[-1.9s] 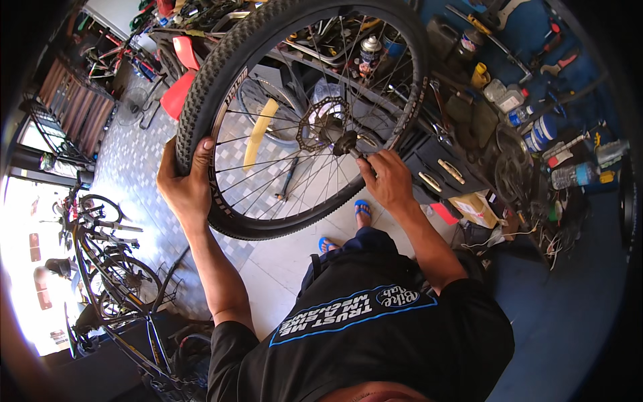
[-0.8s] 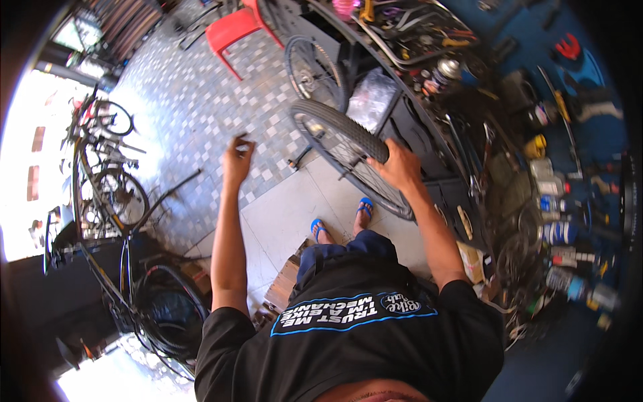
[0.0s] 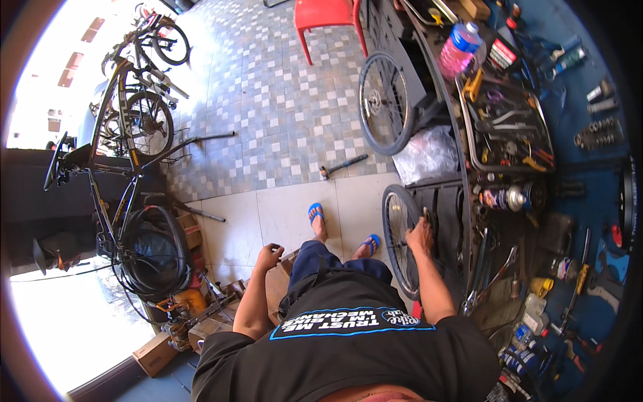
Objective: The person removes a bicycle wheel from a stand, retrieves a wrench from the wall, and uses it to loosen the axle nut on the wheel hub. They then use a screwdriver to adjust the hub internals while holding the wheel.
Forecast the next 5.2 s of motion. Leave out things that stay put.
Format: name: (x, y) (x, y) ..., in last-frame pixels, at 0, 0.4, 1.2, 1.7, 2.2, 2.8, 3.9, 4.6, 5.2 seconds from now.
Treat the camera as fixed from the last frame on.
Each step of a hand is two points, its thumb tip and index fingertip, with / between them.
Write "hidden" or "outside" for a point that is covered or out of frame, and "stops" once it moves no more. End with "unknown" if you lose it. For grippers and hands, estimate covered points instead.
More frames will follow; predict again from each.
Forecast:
left hand: (283, 246)/(280, 248) (273, 177)/(271, 174) (267, 24)/(265, 27) outside outside outside outside stops
right hand: (409, 231)/(422, 220) (356, 163)/(364, 153) (308, 23)/(311, 23) outside outside outside outside unknown

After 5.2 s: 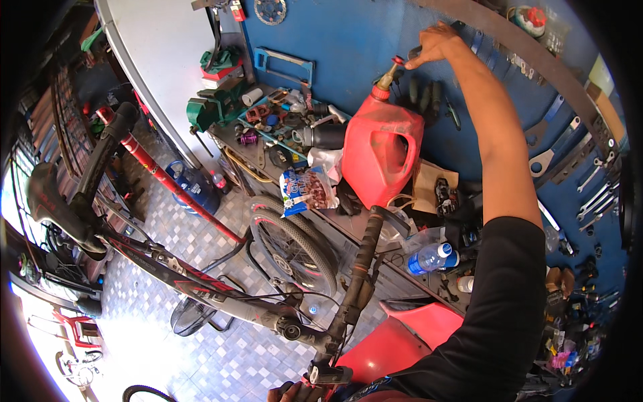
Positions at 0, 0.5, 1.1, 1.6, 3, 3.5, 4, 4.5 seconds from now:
flat black cone wrench: (436, 39) (443, 46) (429, 175) outside hidden hidden hidden hidden
left hand: (314, 392)/(310, 368) (307, 396)/(303, 373) (311, 401)/(297, 379) (304, 387)/(290, 368) unknown
right hand: (413, 66)/(427, 46) (447, 54)/(432, 41) (421, 174)/(419, 148) outside unknown

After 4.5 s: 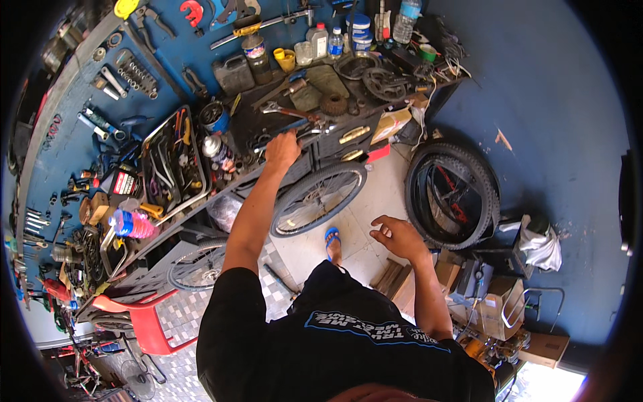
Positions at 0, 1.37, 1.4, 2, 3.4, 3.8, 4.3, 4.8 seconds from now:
bicycle wheel with knobby tire and disc rotor: (318, 199) (318, 199) (319, 203) (336, 246) (331, 254) (325, 261) stops
flat black cone wrench: hidden (327, 199) (324, 197) (342, 262) (361, 274) (372, 268) (335, 275) (339, 263)
large adjustable wrench with dark handle: (298, 125) (399, 146) (398, 145) (387, 172) (347, 190) (333, 205) (319, 204) (317, 227)
left hand: (301, 143)/(293, 139) (331, 186)/(323, 178) (330, 186)/(320, 174) (344, 255)/(340, 255) (347, 270)/(357, 266) (354, 271)/(360, 264) (337, 273)/(337, 275) (341, 264)/(336, 263)
right hand: (373, 234)/(376, 226) (391, 149)/(389, 155) (391, 151)/(390, 156) (381, 185)/(384, 191) (349, 196)/(343, 191) (331, 224)/(329, 216) (304, 222)/(314, 220) (317, 240)/(319, 235)

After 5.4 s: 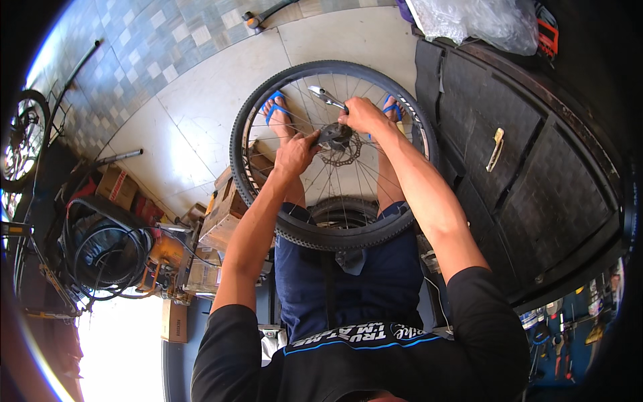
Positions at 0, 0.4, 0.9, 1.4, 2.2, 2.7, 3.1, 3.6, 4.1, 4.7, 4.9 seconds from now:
flat black cone wrench: (315, 143) (324, 147) (320, 144) (325, 144) (329, 149) (330, 149) (331, 148) (332, 149) (332, 148) (329, 150) (303, 132)
large adjustable wrench with dark handle: (344, 108) (342, 108) (371, 110) (381, 146) (363, 159) (365, 159) (363, 155) (360, 156) (362, 159) (374, 130) (380, 117)
left hand: (319, 147)/(319, 130) (323, 153)/(321, 137) (319, 148)/(321, 135) (323, 150)/(323, 137) (333, 152)/(328, 142) (334, 153)/(330, 142) (334, 153)/(329, 142) (335, 153)/(328, 142) (335, 153)/(329, 143) (331, 156)/(320, 151) (304, 141)/(294, 136)
right hand: (340, 120)/(345, 117) (338, 118)/(349, 116) (360, 107)/(362, 111) (370, 129)/(373, 147) (351, 132)/(356, 158) (353, 128)/(356, 156) (349, 126)/(358, 156) (350, 124)/(353, 158) (348, 132)/(353, 156) (373, 141)/(375, 126) (379, 124)/(371, 112)

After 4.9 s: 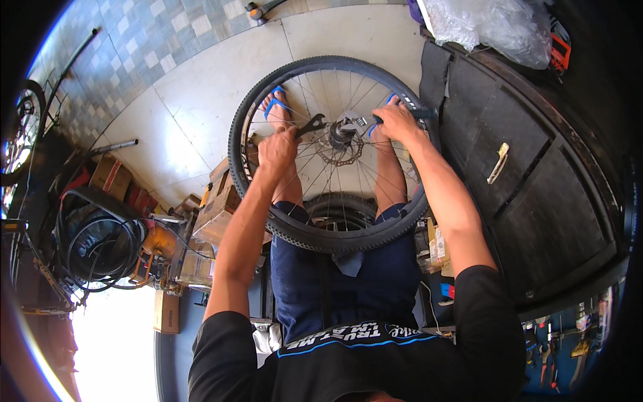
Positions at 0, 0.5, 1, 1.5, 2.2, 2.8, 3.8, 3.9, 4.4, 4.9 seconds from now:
bicycle wheel with knobby tire and disc rotor: (339, 143) (339, 143) (339, 143) (339, 143) (339, 143) (339, 143) (340, 123) (337, 131) (368, 189) hidden
flat black cone wrench: (302, 130) (287, 143) (282, 150) (547, 327) (614, 269) hidden hidden hidden hidden hidden
large adjustable wrench with dark handle: (382, 119) (378, 97) (381, 114) (516, 317) (527, 322) (562, 338) hidden hidden hidden hidden
left hand: (303, 140)/(293, 133) (289, 152)/(283, 147) (281, 170)/(272, 158) (520, 343)/(561, 314) unknown
right hand: (380, 126)/(373, 112) (376, 109)/(370, 97) (363, 108)/(367, 106) (497, 339)/(513, 304) (527, 325)/(548, 308) (566, 346)/(581, 322) unknown

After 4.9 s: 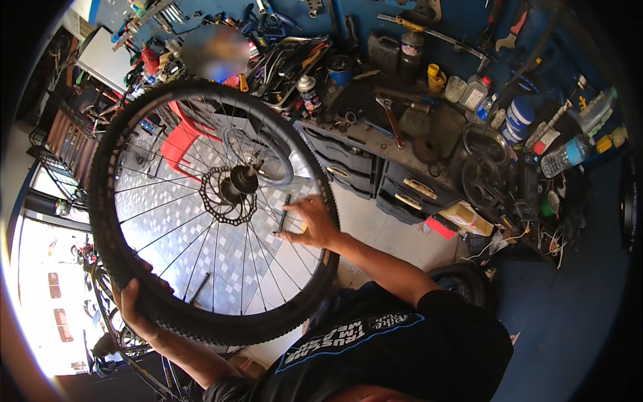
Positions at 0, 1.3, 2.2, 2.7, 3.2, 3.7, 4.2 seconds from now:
bicycle wheel with knobby tire and disc rotor: (231, 191) (354, 251) (381, 253) (351, 260) (265, 204) (291, 173) (304, 172)
left hand: (129, 279)/(131, 258) (264, 249)/(268, 246) (299, 242)/(290, 242) (261, 256)/(254, 245) (103, 216)/(113, 183) (139, 200)/(142, 155) (277, 170)/(282, 167)
right hand: (285, 236)/(288, 206) (363, 295)/(373, 290) (381, 261)/(397, 258) (364, 262)/(372, 273) (305, 196)/(322, 212) (337, 172)/(346, 182) (342, 180)/(354, 193)

